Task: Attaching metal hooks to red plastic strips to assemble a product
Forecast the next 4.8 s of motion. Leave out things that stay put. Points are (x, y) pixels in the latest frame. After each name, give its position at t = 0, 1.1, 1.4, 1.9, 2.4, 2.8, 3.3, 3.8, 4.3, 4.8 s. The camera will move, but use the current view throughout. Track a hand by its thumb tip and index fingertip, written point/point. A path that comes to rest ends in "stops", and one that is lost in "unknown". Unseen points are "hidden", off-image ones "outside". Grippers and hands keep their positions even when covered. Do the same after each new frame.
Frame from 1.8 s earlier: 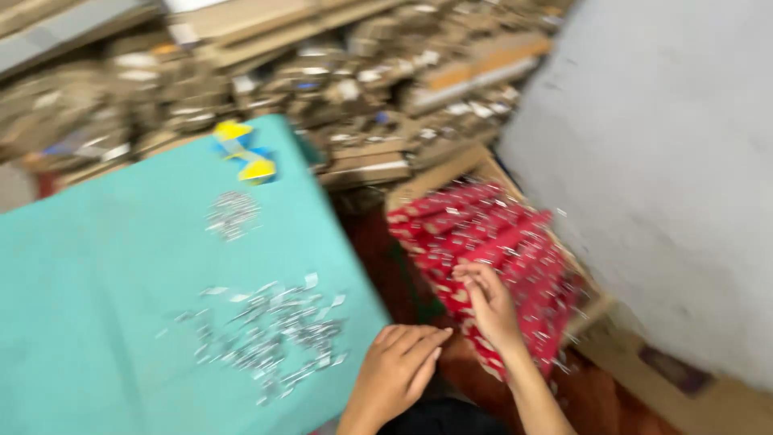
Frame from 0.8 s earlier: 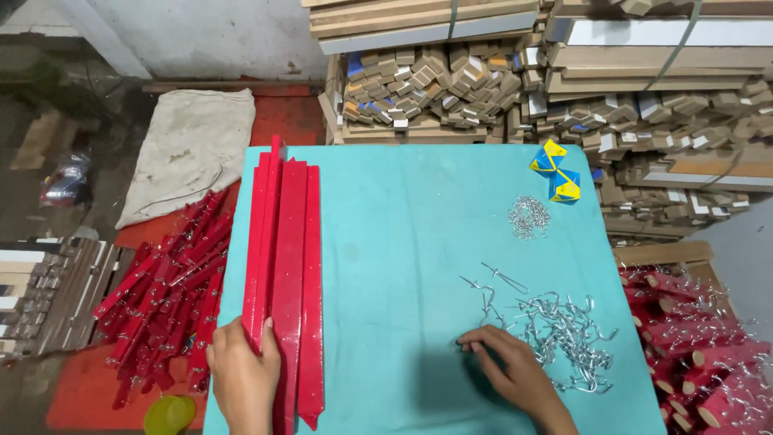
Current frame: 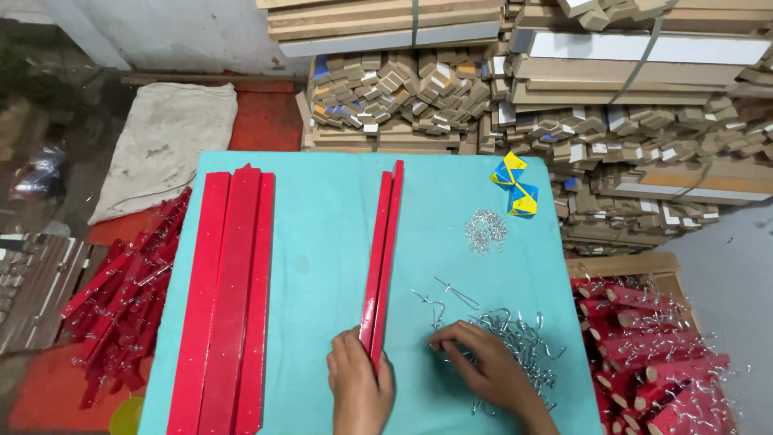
red plastic strip: (385, 275) (392, 296) (390, 296) (391, 295) (390, 294) (385, 293) (384, 289) (377, 288) stops
red plastic strip: (373, 280) (364, 306) (303, 302) (282, 308) (279, 300) stops
dark red plastic strip: (232, 295) (232, 295) (232, 295) (232, 295) (236, 302) (250, 305) (252, 300) stops
left hand: (380, 356)/(360, 329) (357, 348)/(345, 322) (295, 353)/(284, 317) (297, 332)/(249, 293) (251, 332)/(221, 301) (269, 335)/(251, 301) (269, 338)/(254, 302) (261, 333)/(237, 298) (217, 328)/(187, 311) (223, 323)/(199, 310)
right hand: (444, 343)/(429, 346) (382, 342)/(389, 292) (380, 348)/(388, 291) (384, 352)/(390, 295) (382, 347)/(389, 296) (376, 347)/(385, 295) (376, 347)/(385, 296) (369, 350)/(377, 296) (363, 349)/(372, 294) (361, 349)/(368, 294)

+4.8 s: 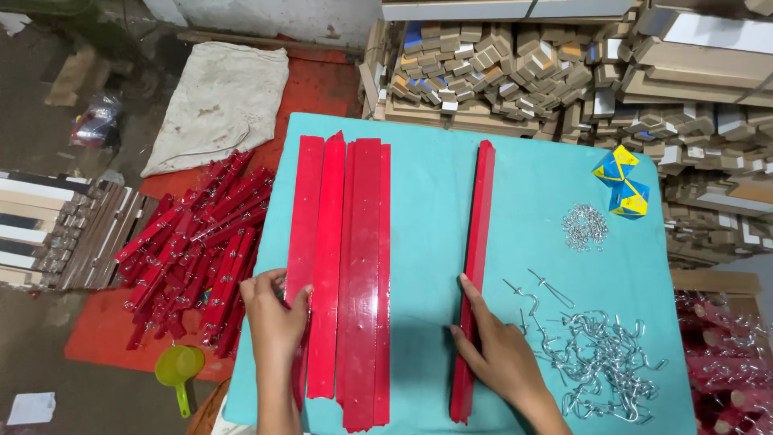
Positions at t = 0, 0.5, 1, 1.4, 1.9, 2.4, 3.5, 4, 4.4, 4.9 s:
red plastic strip: (475, 273) (474, 274) (475, 273) (484, 273) (492, 276) (489, 272) stops
red plastic strip: (300, 268) (301, 262) (332, 271) (323, 259) stops
small metal screw eye: hidden hidden hidden hidden hidden (574, 226) (502, 179) (496, 169) (496, 176) (497, 178)
left hand: (307, 287)/(284, 271) (287, 284)/(278, 259) (396, 303)/(323, 251) (380, 306)/(319, 241) (512, 359)/(481, 286) (515, 365)/(494, 296) (506, 362)/(500, 301) stops
right hand: (453, 331)/(462, 277) (454, 332)/(462, 279) (456, 331)/(463, 279) (465, 334)/(472, 282) (566, 261)/(570, 241) (583, 233)/(576, 226) (509, 185)/(502, 178) (498, 172)/(503, 170) (497, 175)/(501, 176) (500, 180)/(500, 180)

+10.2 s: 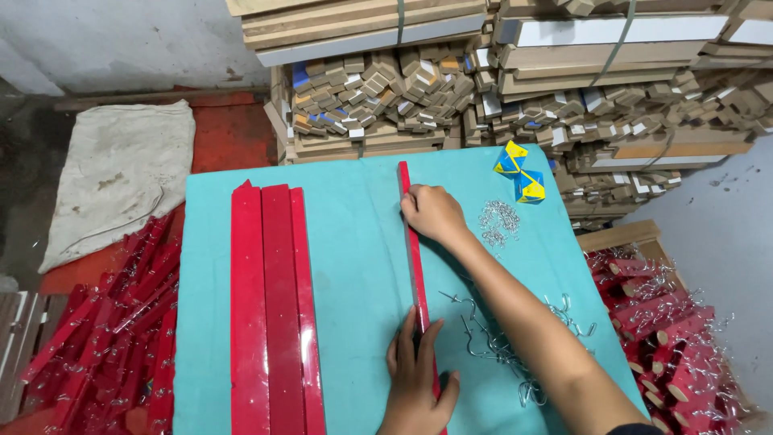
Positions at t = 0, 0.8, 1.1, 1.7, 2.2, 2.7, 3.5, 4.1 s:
red plastic strip: (418, 292) (419, 293) (421, 297) (418, 296) (420, 294) (418, 288) (418, 246) (416, 249)
small metal screw eye: hidden hidden hidden hidden hidden hidden (457, 276) (431, 318)
left hand: (458, 376)/(442, 325) (459, 376)/(443, 324) (456, 375)/(445, 326) (453, 374)/(444, 326) (454, 375)/(444, 325) (437, 367)/(423, 312) (451, 354)/(414, 298) (453, 365)/(423, 312)
right hand: (408, 199)/(415, 213) (409, 197)/(418, 200) (409, 200)/(420, 209) (407, 204)/(410, 196) (404, 196)/(415, 212) (471, 224)/(476, 219) (463, 282)/(459, 271) (436, 321)/(432, 317)

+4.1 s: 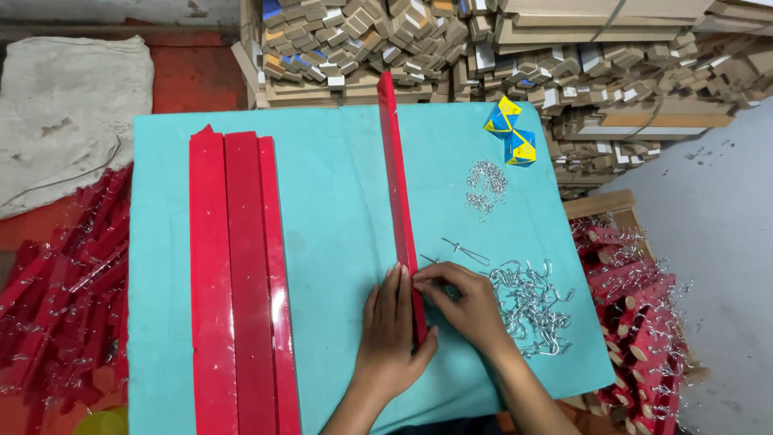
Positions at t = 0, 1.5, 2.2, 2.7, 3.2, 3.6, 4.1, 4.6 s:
left hand: (435, 328)/(406, 274) (427, 334)/(402, 282) (423, 336)/(403, 287) (422, 336)/(403, 288) (422, 336)/(404, 288) (422, 336)/(405, 287) (425, 330)/(402, 283) (416, 330)/(403, 283)
right hand: (419, 284)/(416, 280) (411, 291)/(421, 302) (406, 291)/(419, 307) (405, 289)/(422, 302) (407, 292)/(410, 297) (408, 298)/(402, 287) (405, 282)/(419, 300) (401, 284)/(423, 291)

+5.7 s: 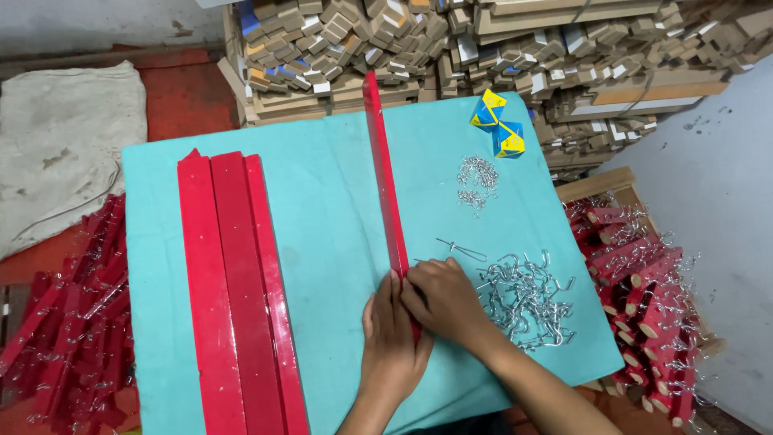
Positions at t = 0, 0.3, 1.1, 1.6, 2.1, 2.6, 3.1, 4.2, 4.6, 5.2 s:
red plastic strip: (390, 207) (384, 206) (368, 210) stops
metal wire hook: hidden hidden (420, 343) (416, 315) (419, 311) (418, 310) (401, 318) (397, 315) stops
left hand: (426, 322)/(403, 282) (412, 327)/(383, 280) (408, 350)/(405, 345) (400, 344)/(376, 302) (398, 339)/(379, 302) (398, 338)/(379, 302) (397, 335)/(377, 298) (401, 337)/(361, 294) (401, 335)/(371, 297) (400, 337)/(372, 299)
right hand: (403, 284)/(420, 295) (416, 274)/(426, 284) (420, 341)/(427, 343) (415, 318)/(412, 316) (407, 313)/(410, 316) (410, 312)/(410, 315) (405, 322)/(401, 320) (403, 324)/(377, 315) (397, 309)/(406, 315) (401, 318)/(408, 320)

